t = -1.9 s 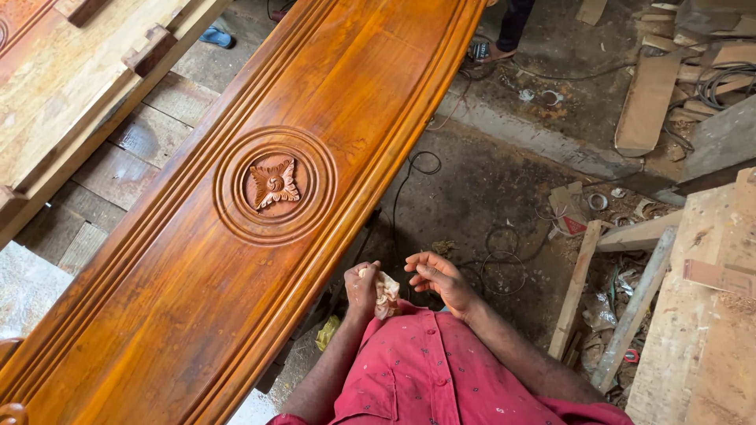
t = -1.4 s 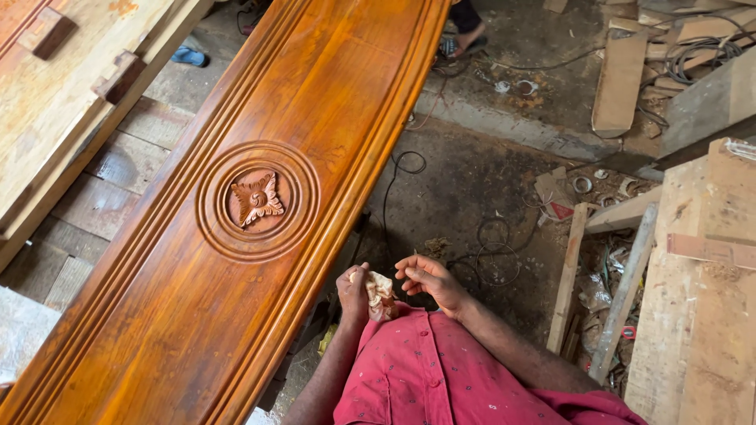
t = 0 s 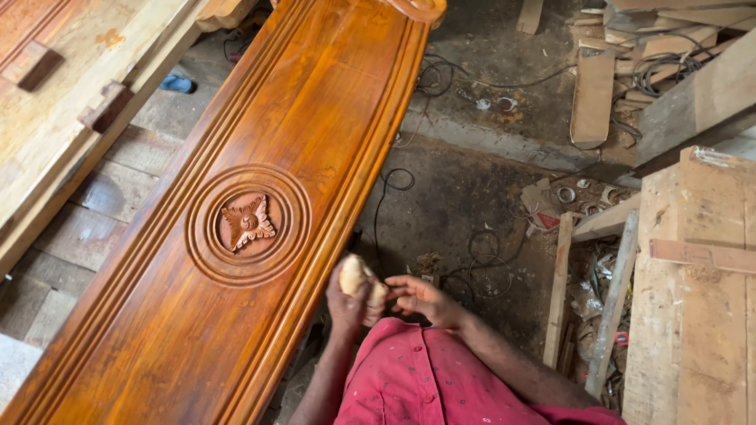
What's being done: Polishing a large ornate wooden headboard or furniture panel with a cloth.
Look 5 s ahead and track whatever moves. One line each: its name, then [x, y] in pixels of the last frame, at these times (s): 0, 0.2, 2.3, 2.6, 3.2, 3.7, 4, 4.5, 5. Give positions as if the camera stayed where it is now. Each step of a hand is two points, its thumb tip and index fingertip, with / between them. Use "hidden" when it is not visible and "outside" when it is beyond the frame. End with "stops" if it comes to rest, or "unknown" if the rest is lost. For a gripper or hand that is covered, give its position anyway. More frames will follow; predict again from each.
cream polishing cloth: [359, 282] [315, 287] [357, 351] [368, 335] [444, 217] [530, 102] [479, 95] [446, 85] [422, 50]
left hand: [368, 280]/[354, 259] [325, 278]/[306, 268] [372, 335]/[360, 331] [386, 312]/[370, 306] [449, 215]/[433, 199] [537, 117]/[522, 79] [465, 83]/[440, 48] [191, 312]/[119, 306] [417, 114]/[403, 119]
right hand: [402, 300]/[387, 281] [456, 256]/[455, 230] unknown

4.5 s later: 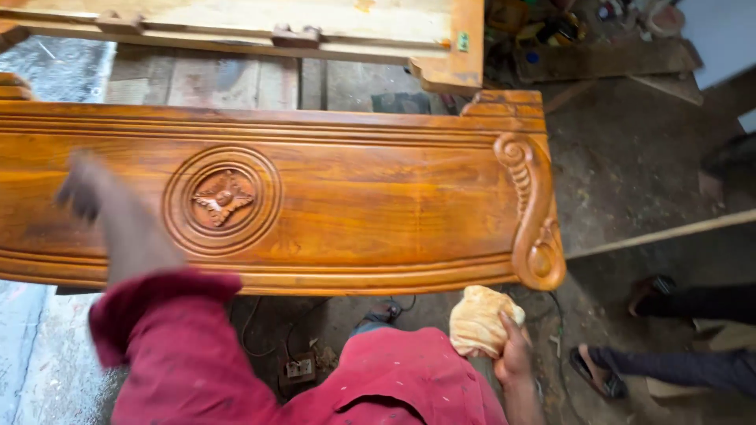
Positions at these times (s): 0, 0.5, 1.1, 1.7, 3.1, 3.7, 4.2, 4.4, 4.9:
cream polishing cloth: [483, 320] [476, 285] [535, 310] [527, 341] [465, 364] [473, 419] outside [504, 382] [468, 334]
left hand: [132, 209]/[106, 154] [439, 301]/[430, 287] [524, 351]/[535, 313] [526, 362]/[533, 336] [476, 364]/[487, 352] [449, 415]/[475, 417] outside [489, 376]/[515, 377] [466, 312]/[472, 317]
right hand: [504, 319]/[502, 307] [478, 314]/[489, 283] [542, 352]/[537, 322] [524, 397]/[539, 349] [469, 386]/[470, 376] [506, 401]/[507, 397] outside outside outside

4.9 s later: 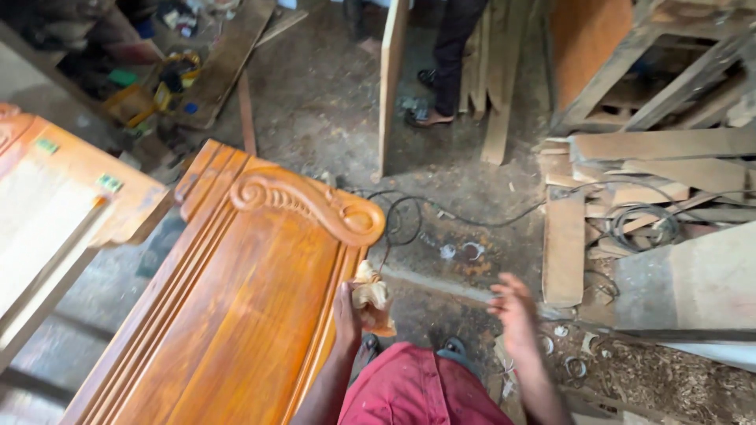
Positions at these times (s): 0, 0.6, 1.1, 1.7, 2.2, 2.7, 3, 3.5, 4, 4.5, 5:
cream polishing cloth: [371, 295] [374, 298] [422, 305] [403, 296] [417, 297] [406, 310] [406, 310] [406, 309] [407, 310] [402, 313] [402, 314]
left hand: [351, 287]/[361, 282] [369, 314]/[373, 292] [422, 335]/[407, 281] [405, 310]/[397, 291] [427, 323]/[410, 279] [419, 333]/[403, 279] [419, 325]/[411, 289] [416, 325]/[405, 296] [400, 309]/[399, 298] [389, 304]/[396, 304] [391, 305]/[396, 305]
right hand: [509, 291]/[507, 279] [405, 313]/[402, 291] [427, 312]/[420, 294] [417, 320]/[424, 274] [416, 307]/[413, 274] [409, 328]/[406, 301] [404, 326]/[403, 301] [407, 323]/[406, 294] [413, 315]/[409, 287] [409, 319]/[404, 299] [410, 316]/[404, 300]

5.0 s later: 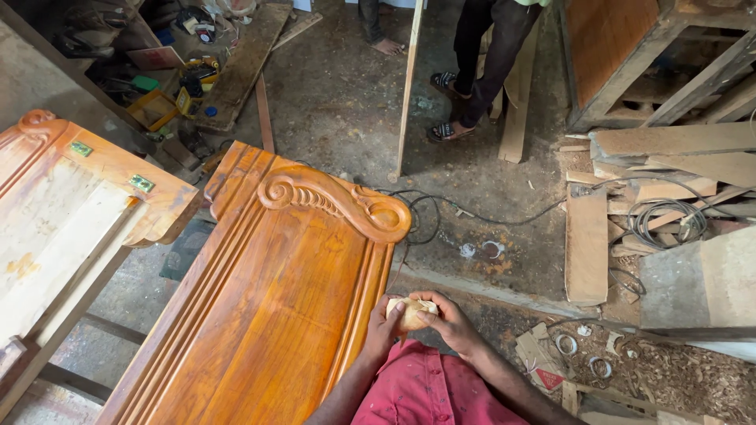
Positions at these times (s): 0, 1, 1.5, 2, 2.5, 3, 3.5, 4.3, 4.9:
cream polishing cloth: [411, 313] [495, 308] [407, 295] [424, 280] [421, 317] [401, 358] [406, 358] [410, 362] [408, 365]
left hand: [400, 304]/[405, 304] [505, 319]/[502, 297] [414, 282]/[400, 270] [441, 262]/[443, 246] [437, 309]/[429, 296] [401, 335]/[398, 330] [418, 334]/[415, 340] [422, 332]/[408, 326] [421, 342]/[408, 341]
right hand: [420, 313]/[412, 298] [516, 314]/[501, 271] [532, 290]/[530, 270] [593, 358]/[600, 351] [584, 384]/[576, 377] [523, 298]/[521, 286] [499, 319]/[496, 307] [511, 320]/[508, 311] [515, 327]/[512, 316]

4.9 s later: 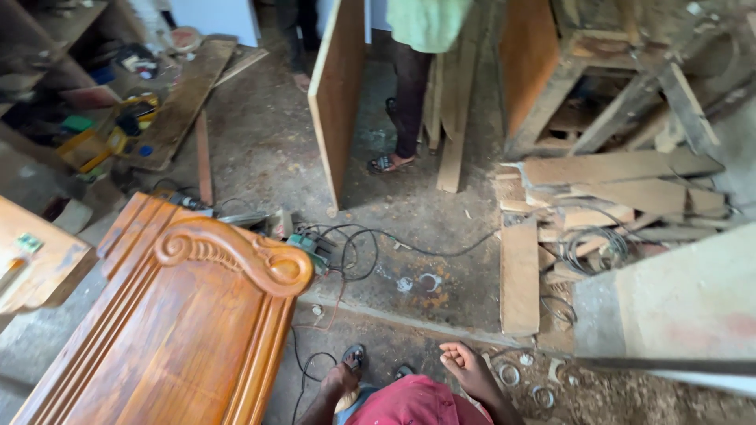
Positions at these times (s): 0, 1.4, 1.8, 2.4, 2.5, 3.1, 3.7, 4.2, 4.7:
cream polishing cloth: [346, 399] hidden hidden hidden hidden [460, 355] outside outside outside
right hand: [444, 358]/[443, 346] outside outside outside outside outside outside outside outside

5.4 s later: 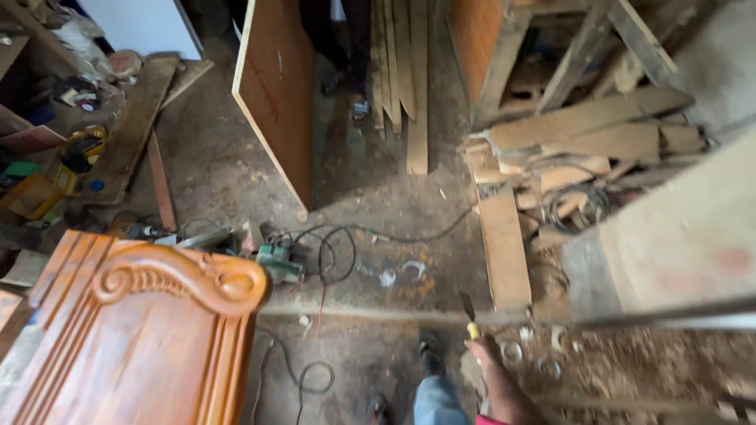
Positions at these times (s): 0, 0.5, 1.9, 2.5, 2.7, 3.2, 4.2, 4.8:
cream polishing cloth: [388, 393] [364, 321] [357, 413] [320, 373] [301, 379] [283, 344] [341, 223] [349, 193]
chisel with yellow handle: [471, 323] [486, 206] [490, 253] stops
left hand: [328, 370]/[330, 386] [339, 272]/[344, 281] outside [297, 395]/[309, 383] [262, 397]/[250, 407] [300, 361]/[271, 328] [351, 233]/[341, 207] [343, 236]/[346, 189]
right hand: [465, 340]/[476, 339] [477, 232]/[499, 234] [362, 381]/[347, 374] [293, 322]/[296, 323] [298, 315]/[298, 318] [307, 334]/[299, 351] [391, 262]/[351, 236] [396, 221]/[377, 223]

